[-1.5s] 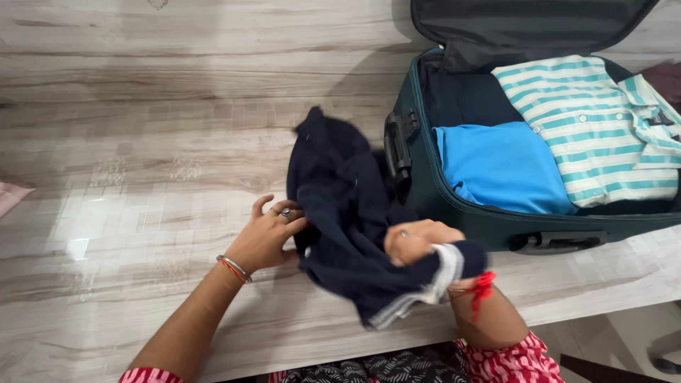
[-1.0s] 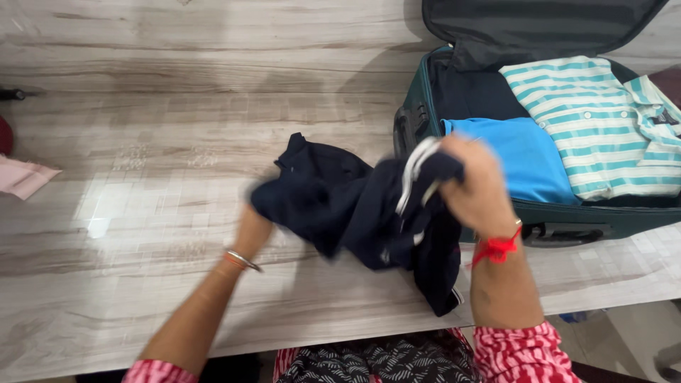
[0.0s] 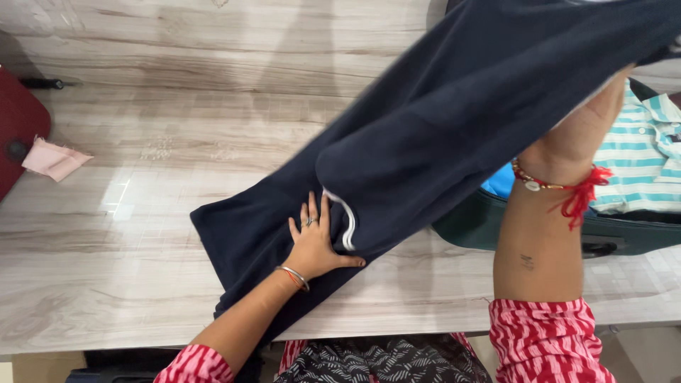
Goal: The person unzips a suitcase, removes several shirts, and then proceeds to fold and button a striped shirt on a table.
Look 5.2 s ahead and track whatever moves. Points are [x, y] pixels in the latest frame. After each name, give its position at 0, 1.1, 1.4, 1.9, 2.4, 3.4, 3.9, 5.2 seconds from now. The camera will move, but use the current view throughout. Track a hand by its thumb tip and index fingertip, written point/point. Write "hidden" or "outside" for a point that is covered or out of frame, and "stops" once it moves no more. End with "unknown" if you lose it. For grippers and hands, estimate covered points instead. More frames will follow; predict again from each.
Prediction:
navy polo shirt with white trim: [415, 149] [153, 226] [154, 221] [126, 175] [108, 189] stops
bright blue polo shirt: [498, 183] [498, 183] [498, 183] [498, 183] [498, 183] [494, 45] [341, 157] [357, 172]
left hand: [363, 267]/[324, 193] [115, 313]/[48, 293] [236, 207]/[193, 177] [176, 168]/[141, 146] [496, 119]/[496, 90] [478, 10]/outside [356, 185]/[354, 186] [306, 159]/[314, 156]
right hand: [611, 47]/[569, 23] [247, 162]/[255, 143] [277, 195]/[273, 175] [352, 229]/[339, 209] [371, 231]/[358, 206] [371, 231]/[359, 211] [384, 195]/[391, 172] [340, 180]/[352, 164]

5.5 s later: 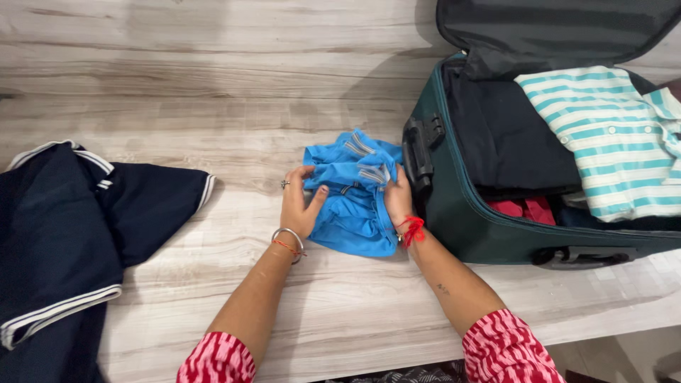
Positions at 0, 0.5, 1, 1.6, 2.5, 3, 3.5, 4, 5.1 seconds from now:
bright blue polo shirt: [351, 197] [356, 192] [318, 183] [335, 259] [347, 254] [346, 252] [348, 236] [350, 237] [340, 243]
left hand: [322, 185]/[311, 167] [342, 212]/[341, 187] [238, 172]/[239, 169] [293, 187]/[299, 182] [330, 194]/[305, 166] [319, 173]/[309, 172] [284, 162]/[271, 152] [255, 152]/[248, 141] [277, 226]/[262, 234]
right hand: [383, 172]/[380, 161] [379, 173]/[392, 158] [377, 202]/[381, 193] [343, 208]/[350, 173] [380, 173]/[386, 147] [370, 167]/[366, 159] [415, 155]/[416, 140] [459, 162]/[452, 150] [386, 175]/[383, 160]

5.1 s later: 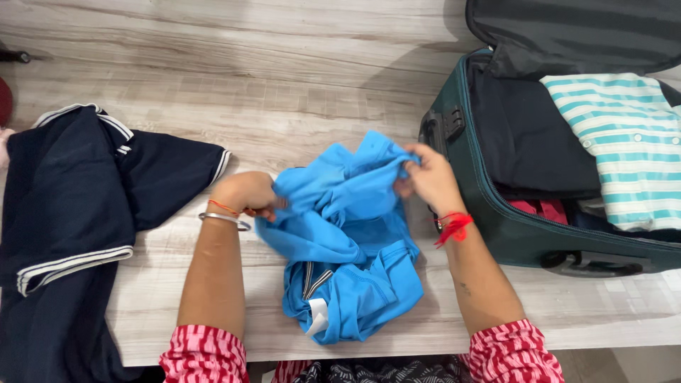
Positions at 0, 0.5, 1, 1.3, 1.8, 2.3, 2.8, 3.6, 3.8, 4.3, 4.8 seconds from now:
bright blue polo shirt: [346, 229] [328, 207] [328, 207] [327, 201] [292, 164] [292, 159] [297, 171] [301, 154] [302, 159] [303, 152] [304, 164]
left hand: [285, 207]/[270, 213] [305, 192]/[294, 160] [341, 180]/[311, 175] [340, 183]/[334, 177] [260, 152]/[239, 143] [291, 200]/[267, 197] [346, 163]/[354, 145] [376, 233]/[369, 172] [383, 229]/[367, 154] [334, 204]/[347, 187] [364, 220]/[333, 203]
right hand: [398, 166]/[395, 151] [362, 207]/[366, 183] [354, 194]/[358, 185] [356, 193]/[357, 188] [373, 163]/[394, 132] [352, 187]/[355, 172] [373, 202]/[380, 199] [379, 211]/[372, 194] [397, 198]/[378, 187] [421, 175]/[383, 175] [390, 191]/[398, 176]

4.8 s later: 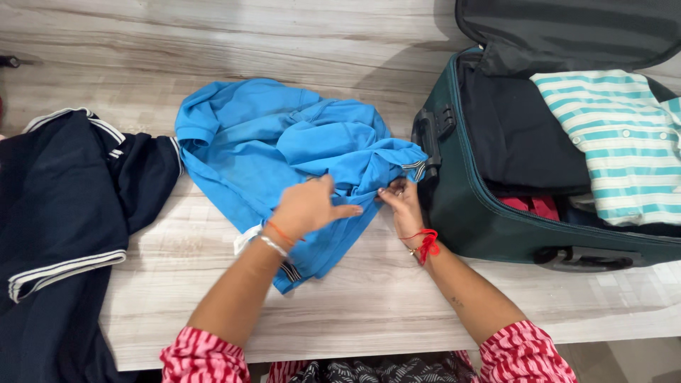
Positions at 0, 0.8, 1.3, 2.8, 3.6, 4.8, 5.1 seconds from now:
bright blue polo shirt: [298, 165] [306, 175] [325, 217] [339, 206] [309, 219] [310, 216] [313, 230]
left hand: [358, 219]/[327, 203] [389, 232]/[401, 222] [273, 319]/[305, 321] [257, 149]/[272, 141] [232, 163]/[247, 156] [290, 185]/[299, 182] [313, 214]/[321, 212]

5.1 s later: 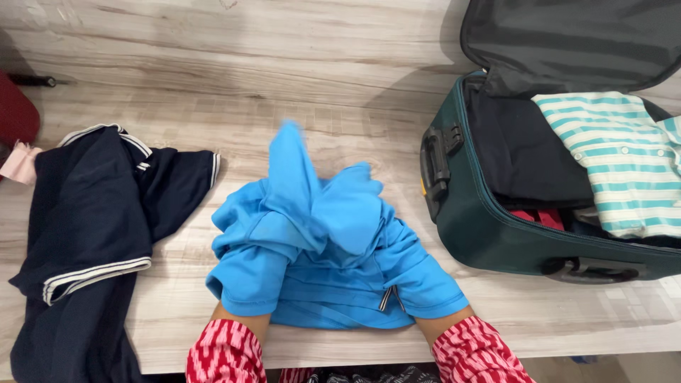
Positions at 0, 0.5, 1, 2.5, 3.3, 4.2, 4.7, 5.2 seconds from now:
bright blue polo shirt: [325, 239] [333, 243] [341, 240] [346, 231] [367, 235] [338, 136] [323, 185] [320, 186]
left hand: [326, 224]/[333, 222] [326, 239]/[332, 237] [328, 229]/[333, 226] [348, 188]/[353, 182] [385, 246]/[391, 239] [212, 134]/[214, 110] [247, 165]/[252, 148] [286, 166]/[281, 147]
right hand: [322, 219]/[325, 203] [345, 194]/[349, 182] [369, 179]/[374, 168] [357, 192]/[349, 186] [418, 143]/[407, 133] [518, 45]/[521, 36] [437, 235]/[434, 233] [370, 196]/[364, 184]

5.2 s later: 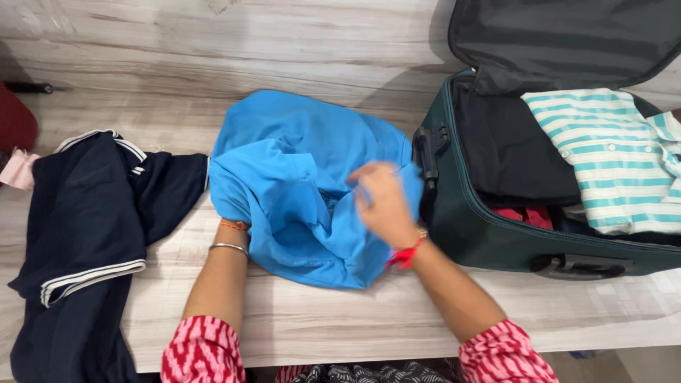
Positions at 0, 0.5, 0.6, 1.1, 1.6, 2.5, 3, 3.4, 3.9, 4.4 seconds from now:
bright blue polo shirt: [311, 186] [314, 184] [314, 182] [323, 179] [317, 163] [324, 179] [324, 168] [322, 172] [325, 170] [324, 180]
left hand: [276, 167]/[272, 148] [281, 175]/[275, 156] [286, 175]/[281, 156] [280, 195]/[298, 187] [148, 151]/[154, 131] [314, 171]/[308, 165] [289, 149]/[288, 149] [345, 185]/[347, 179] [360, 215]/[352, 183] [276, 143]/[284, 139]
right hand: [358, 196]/[352, 184] [289, 234]/[298, 221] [303, 213]/[300, 207] [430, 140]/[415, 135] [424, 137]/[432, 117] [345, 242]/[336, 226] [434, 167]/[427, 164] [392, 200]/[391, 187] [386, 178]/[387, 172] [405, 240]/[382, 239]

